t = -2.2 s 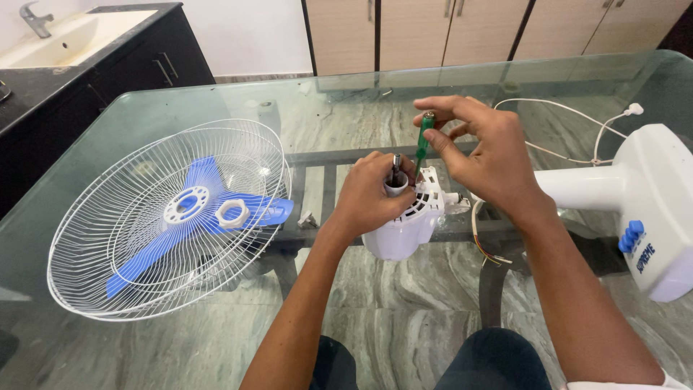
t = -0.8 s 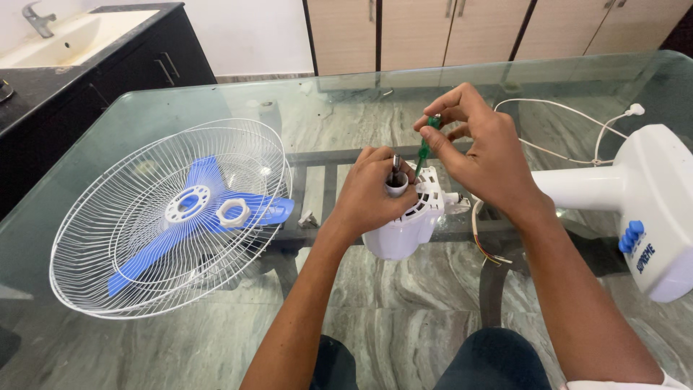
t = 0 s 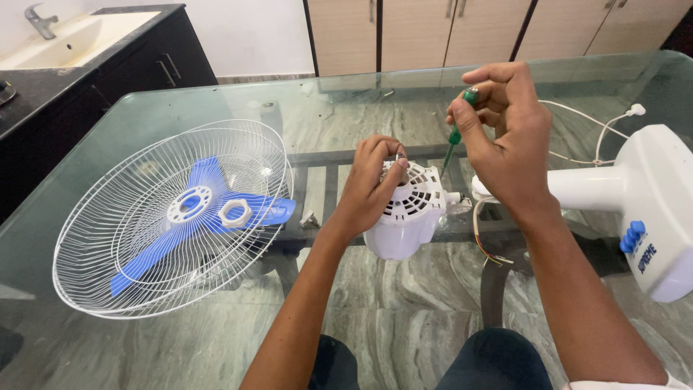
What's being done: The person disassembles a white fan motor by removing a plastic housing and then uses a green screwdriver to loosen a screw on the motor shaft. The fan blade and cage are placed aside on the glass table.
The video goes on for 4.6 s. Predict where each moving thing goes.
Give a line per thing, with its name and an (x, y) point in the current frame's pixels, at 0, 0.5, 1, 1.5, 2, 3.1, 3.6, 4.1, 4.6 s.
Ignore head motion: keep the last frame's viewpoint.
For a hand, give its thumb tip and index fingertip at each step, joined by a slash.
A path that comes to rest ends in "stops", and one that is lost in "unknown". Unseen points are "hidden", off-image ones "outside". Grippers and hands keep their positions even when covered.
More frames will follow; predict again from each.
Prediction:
green screwdriver: (456, 134) (458, 132) (459, 129) (461, 128) (462, 129) (443, 139) (434, 145) stops
left hand: (404, 164)/(402, 159) (384, 145)/(382, 143) (342, 182)/(334, 185) (319, 192)/(323, 195) (319, 194)/(323, 196) (399, 155)/(399, 135) (398, 172)/(406, 162) (402, 160)/(394, 157) (408, 159)/(391, 163)
right hand: (457, 100)/(473, 81) (459, 96)/(473, 78) (460, 93)/(475, 79) (462, 92)/(475, 80) (464, 93)/(475, 79) (434, 113)/(457, 100) (422, 131)/(438, 106) (425, 126)/(446, 103) (427, 127)/(447, 104)

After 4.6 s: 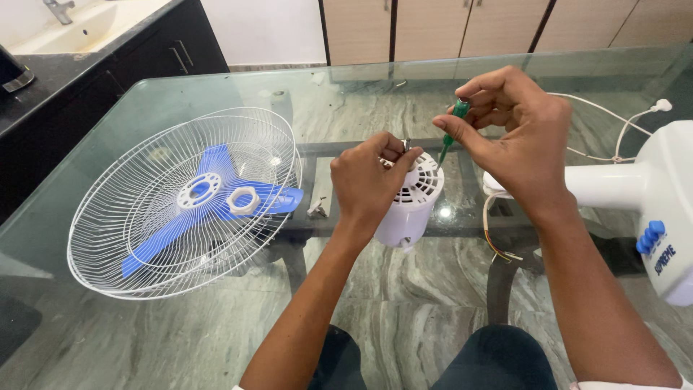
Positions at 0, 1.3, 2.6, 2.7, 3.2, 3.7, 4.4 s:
left hand: (419, 150)/(402, 155) (438, 161)/(428, 168) (433, 165)/(428, 167) stops
right hand: (440, 117)/(462, 94) (433, 128)/(458, 113) (443, 127)/(450, 112) (442, 127)/(451, 114) (446, 131)/(441, 108) (447, 116)/(453, 95) (451, 122)/(446, 103)

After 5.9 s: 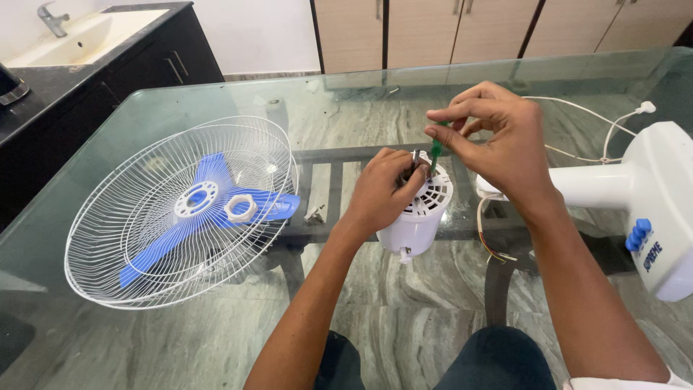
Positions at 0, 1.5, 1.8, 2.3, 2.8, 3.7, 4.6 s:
right hand: (431, 129)/(430, 114) (453, 120)/(438, 112) (436, 117)/(433, 107) (435, 119)/(439, 109) (439, 122)/(429, 106) (443, 118)/(435, 105) (449, 121)/(436, 109)

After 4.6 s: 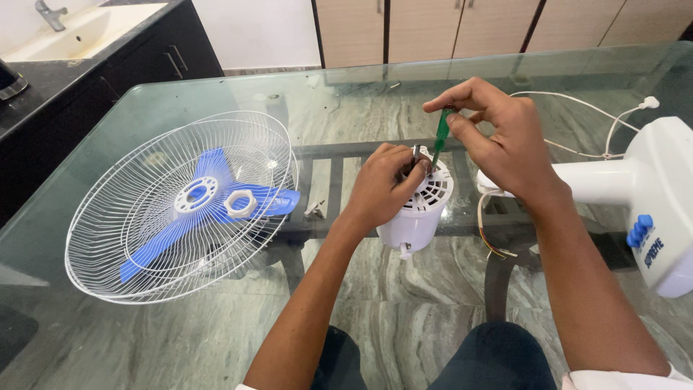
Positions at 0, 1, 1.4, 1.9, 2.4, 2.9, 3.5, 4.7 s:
green screwdriver: (440, 140) (434, 141) (437, 140) (436, 144) (439, 139) (436, 142) (437, 141) (461, 120)
right hand: (451, 117)/(438, 105) (438, 120)/(426, 106) (437, 119)/(432, 103) (435, 121)/(435, 109) (452, 117)/(436, 98) (429, 123)/(435, 105) (450, 123)/(429, 109) (483, 92)/(461, 74)

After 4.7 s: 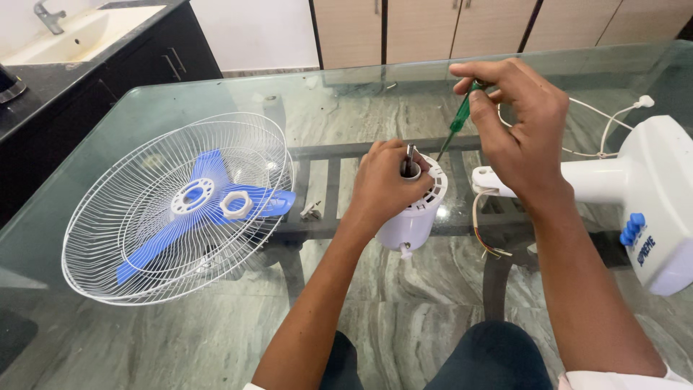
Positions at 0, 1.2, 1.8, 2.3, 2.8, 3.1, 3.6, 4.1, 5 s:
green screwdriver: (459, 120) (471, 114) (459, 123) (460, 123) (461, 122) (454, 124) (442, 150) (452, 143) (443, 145)
left hand: (426, 178)/(420, 170) (390, 125)/(386, 131) (320, 186)/(324, 183) (310, 191)/(314, 189) (314, 184)/(314, 183) (347, 141)/(345, 137) (414, 179)/(424, 158) (434, 179)/(412, 162) (424, 164)/(415, 154)
right hand: (482, 93)/(459, 75) (497, 83)/(473, 67) (481, 93)/(456, 80) (482, 94)/(456, 79) (482, 91)/(459, 78) (457, 91)/(458, 71) (432, 137)/(445, 114) (443, 118)/(473, 114) (432, 123)/(458, 113)

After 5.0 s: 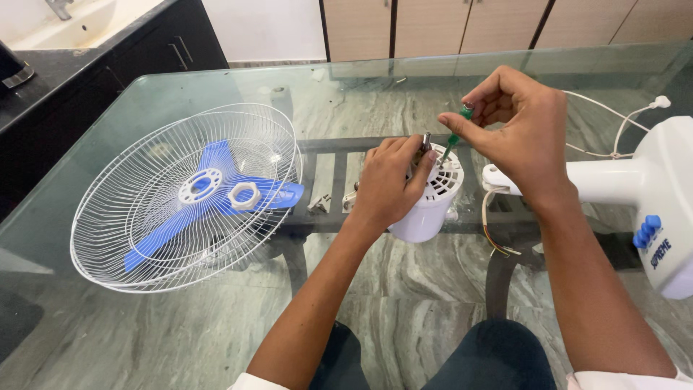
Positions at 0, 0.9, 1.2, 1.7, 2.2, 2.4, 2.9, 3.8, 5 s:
right hand: (443, 115)/(471, 105) (444, 116)/(463, 105) (448, 119)/(460, 104) (457, 120)/(462, 100) (447, 121)/(449, 99) (448, 117)/(453, 97) (454, 120)/(442, 100) (450, 109)/(449, 93) (470, 105)/(449, 91)

